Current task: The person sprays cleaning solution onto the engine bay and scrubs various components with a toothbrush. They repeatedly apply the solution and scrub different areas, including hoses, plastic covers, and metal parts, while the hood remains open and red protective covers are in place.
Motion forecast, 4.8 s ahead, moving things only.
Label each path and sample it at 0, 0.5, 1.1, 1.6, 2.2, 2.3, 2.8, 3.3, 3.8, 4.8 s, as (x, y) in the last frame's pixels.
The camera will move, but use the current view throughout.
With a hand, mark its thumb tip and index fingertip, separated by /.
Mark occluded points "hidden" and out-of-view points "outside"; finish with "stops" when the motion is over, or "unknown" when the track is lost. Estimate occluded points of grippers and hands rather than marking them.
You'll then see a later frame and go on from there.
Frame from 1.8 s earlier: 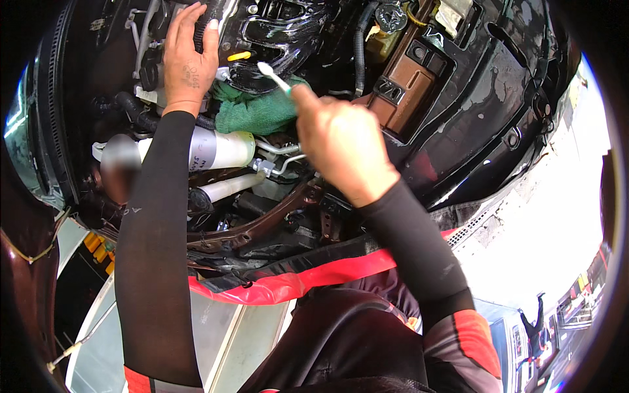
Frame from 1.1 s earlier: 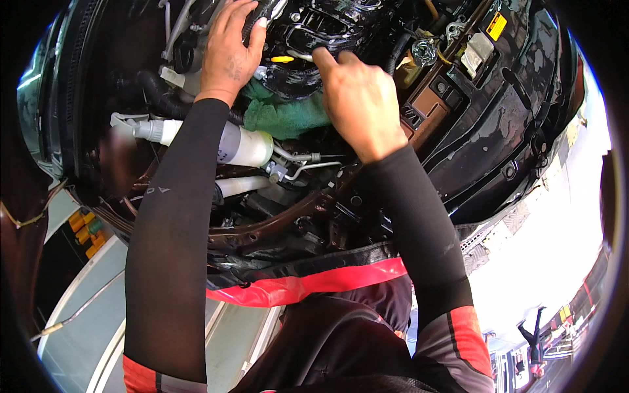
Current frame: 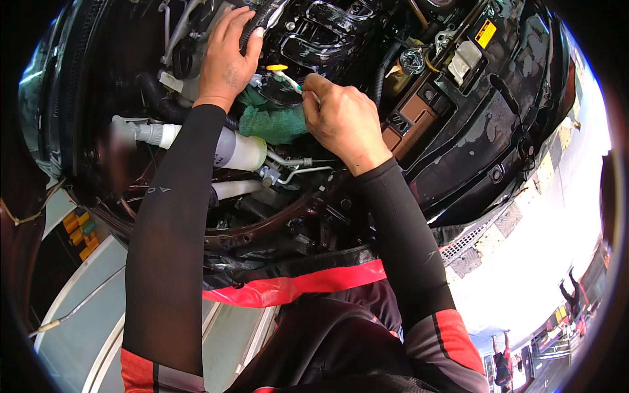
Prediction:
white and teal toothbrush: (297, 88) (298, 91) (290, 90) (274, 79) (262, 70) (262, 69) (345, 65) (322, 49) (325, 37) (347, 38)
right hand: (314, 100)/(315, 98) (312, 102)/(317, 103) (303, 102)/(305, 101) (290, 88)/(292, 90) (279, 92)/(280, 88) (281, 94)/(282, 90) (347, 72)/(350, 74) (344, 62)/(347, 63) (339, 49)/(344, 52) (358, 28)/(362, 21)

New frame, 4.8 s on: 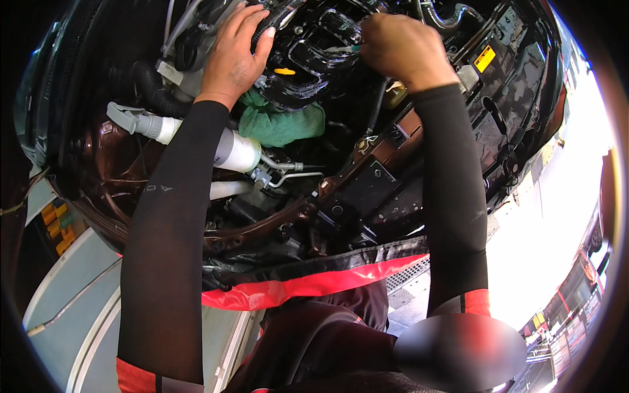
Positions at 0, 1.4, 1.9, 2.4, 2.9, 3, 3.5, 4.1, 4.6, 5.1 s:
white and teal toothbrush: (354, 49) (372, 16) (404, 92) (444, 289) (425, 286) (422, 286) (470, 261) (514, 232) (519, 205) (522, 180)
white spray bottle with grey trigger: (218, 147) (218, 147) (218, 147) (218, 147) (223, 118) (225, 122) (228, 250) (327, 288) (318, 186) (369, 230)
left hand: (269, 32)/(268, 11) (271, 32)/(268, 12) (275, 31)/(270, 15) (238, 92)/(208, 66) (194, 77)/(165, 79) (200, 88)/(168, 87) (196, 264)/(181, 242) (278, 266)/(233, 204) (251, 6)/(213, 67) (342, 78)/(261, 116)
right hand: (366, 41)/(370, 35) (379, 17)/(384, 21) (422, 118)/(421, 104) (437, 302)/(442, 296) (412, 303)/(414, 301) (424, 295)/(425, 292) (438, 280)/(438, 277) (512, 238)/(510, 237) (478, 245)/(477, 245) (525, 185)/(523, 184)

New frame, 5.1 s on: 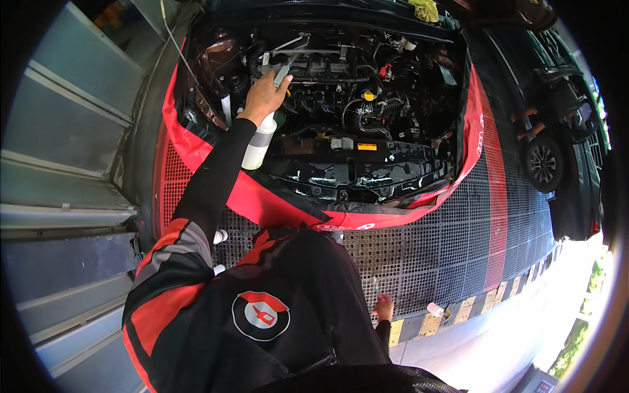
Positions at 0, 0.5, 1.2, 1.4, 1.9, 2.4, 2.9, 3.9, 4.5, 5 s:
white and teal toothbrush: (377, 290) (381, 270) (383, 273) (383, 274) (383, 275) (382, 277) (382, 279) (365, 196) (375, 192) (379, 210)
white spray bottle with grey trigger: (261, 133) (266, 151) (274, 155) (277, 155) (282, 158) (278, 158) (318, 162) (282, 245) (273, 238) (235, 234)
left hand: (290, 76)/(275, 78) (296, 88)/(282, 88) (298, 92)/(283, 95) (303, 91)/(289, 92) (312, 96)/(298, 97) (300, 95)/(285, 95) (354, 106)/(342, 105) (310, 208)/(303, 201) (307, 208)/(302, 203) (267, 201)/(265, 196)
right hand: (378, 295)/(377, 294) (383, 273)/(382, 274) (378, 296)/(379, 289) (383, 288)/(384, 282) (382, 285)/(380, 283) (378, 292)/(380, 282) (385, 281)/(383, 282) (372, 211)/(367, 206) (381, 208)/(376, 204) (380, 224)/(376, 220)

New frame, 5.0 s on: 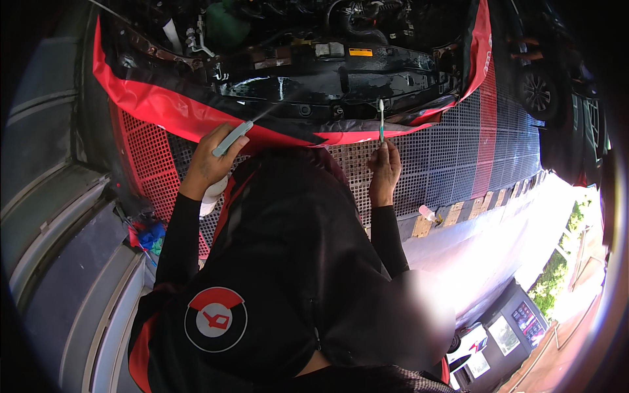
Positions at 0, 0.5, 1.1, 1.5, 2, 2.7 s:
white and teal toothbrush: (381, 128) (377, 128) (397, 125) (421, 119) (418, 114) (415, 105)
white spray bottle with grey trigger: (216, 185) (224, 182) (315, 186) (363, 196) (370, 189) (378, 181)
left hand: (246, 140)/(242, 132) (261, 142)/(256, 136) (349, 148)/(334, 143) (367, 142)/(348, 148) (360, 136)/(346, 149) (375, 131)/(358, 138)
right hand: (383, 145)/(378, 139) (379, 147)/(374, 143) (405, 139)/(401, 135) (429, 128)/(424, 124) (428, 121)/(421, 117) (427, 112)/(420, 109)

